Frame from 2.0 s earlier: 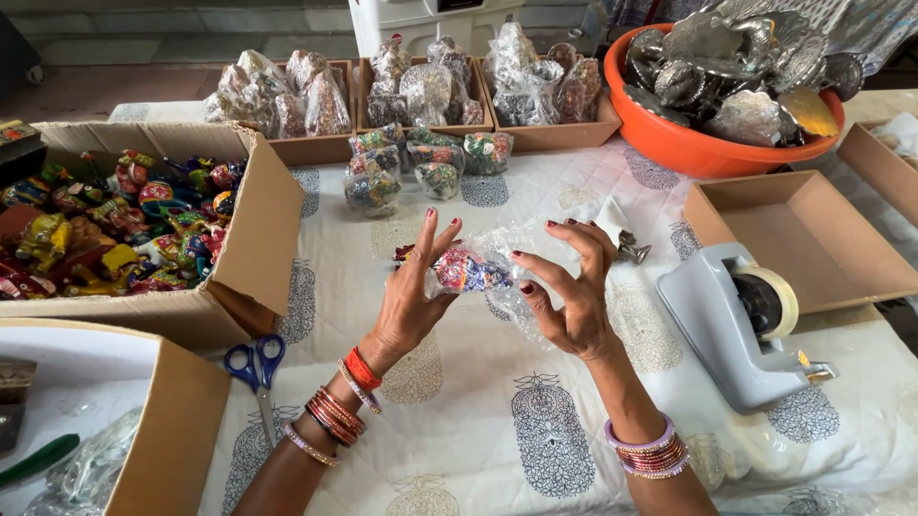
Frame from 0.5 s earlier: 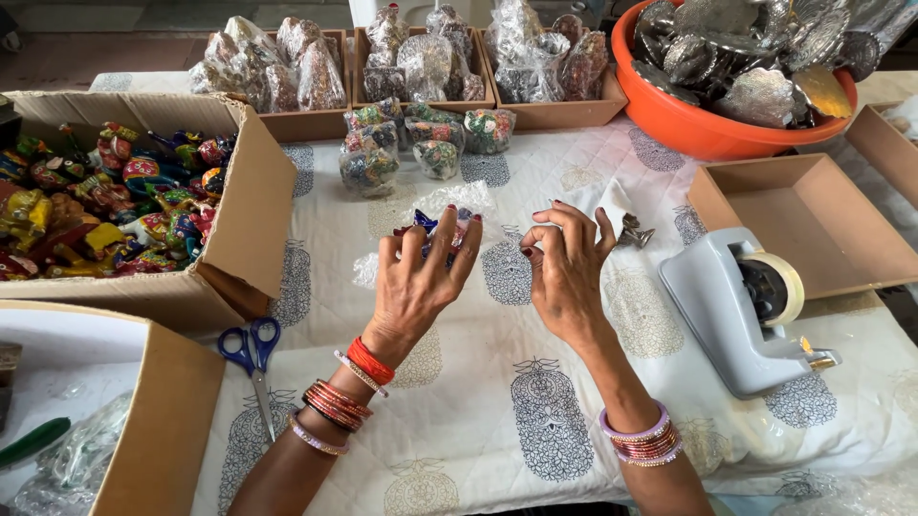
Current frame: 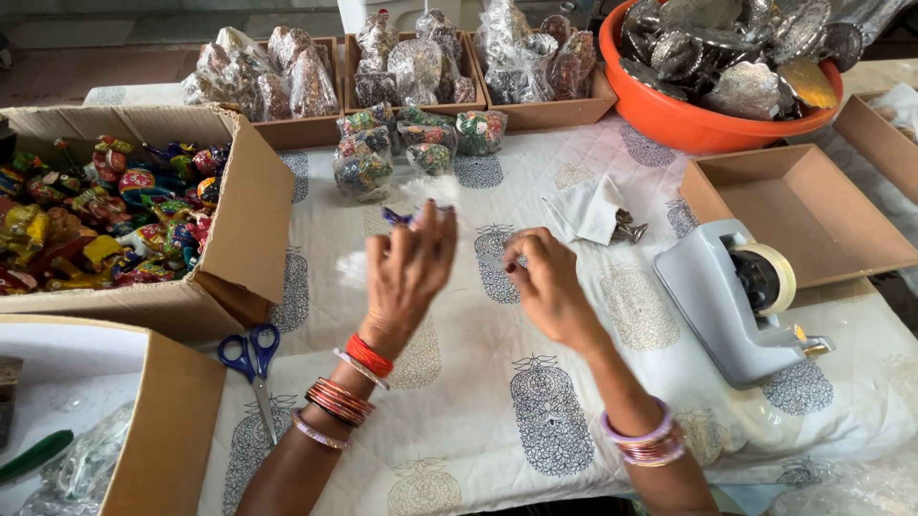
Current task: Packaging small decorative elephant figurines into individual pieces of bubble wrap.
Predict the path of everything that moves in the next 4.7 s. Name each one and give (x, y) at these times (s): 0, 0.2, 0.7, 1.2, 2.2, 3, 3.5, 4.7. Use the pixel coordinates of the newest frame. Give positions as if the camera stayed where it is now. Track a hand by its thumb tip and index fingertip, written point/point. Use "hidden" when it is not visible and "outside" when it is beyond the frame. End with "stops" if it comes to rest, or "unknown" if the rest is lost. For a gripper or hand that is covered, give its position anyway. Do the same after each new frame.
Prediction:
blue and pink elephant figurine in bubble wrap: (412, 218) (402, 221) (483, 287) (522, 323) (539, 315) (523, 301) (517, 301) (530, 307)
left hand: (423, 235)/(443, 207) (414, 238)/(435, 203) (487, 317)/(487, 261) (521, 353)/(520, 271) (494, 324)/(532, 254) (499, 317)/(499, 233) (497, 313)/(502, 237) (483, 313)/(517, 260)
right hand: (522, 271)/(516, 260) (567, 301)/(568, 294) (753, 430)/(750, 410) (738, 446)/(755, 439) (586, 311)/(592, 277) (553, 316)/(541, 282) (549, 314)/(542, 291) (565, 289)/(562, 256)

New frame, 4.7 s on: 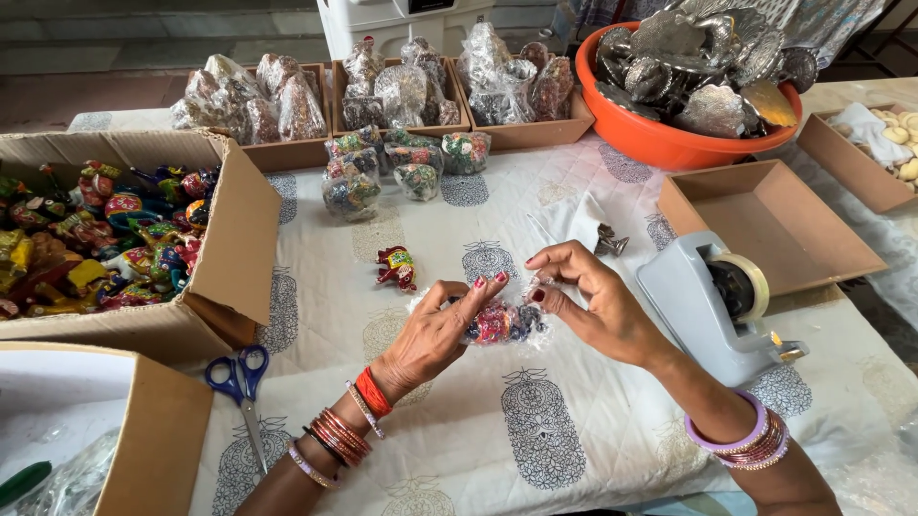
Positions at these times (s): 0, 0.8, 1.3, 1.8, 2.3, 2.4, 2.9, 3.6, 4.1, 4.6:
left hand: (458, 330)/(487, 276) (471, 335)/(483, 274) (462, 339)/(492, 282) (471, 327)/(497, 289) (477, 328)/(502, 292) (479, 329)/(502, 292) (478, 346)/(503, 289) (468, 338)/(500, 289) (472, 352)/(504, 305) (484, 356)/(502, 299)
right hand: (535, 302)/(531, 271) (532, 296)/(518, 291) (525, 306)/(506, 282) (529, 312)/(517, 291) stops

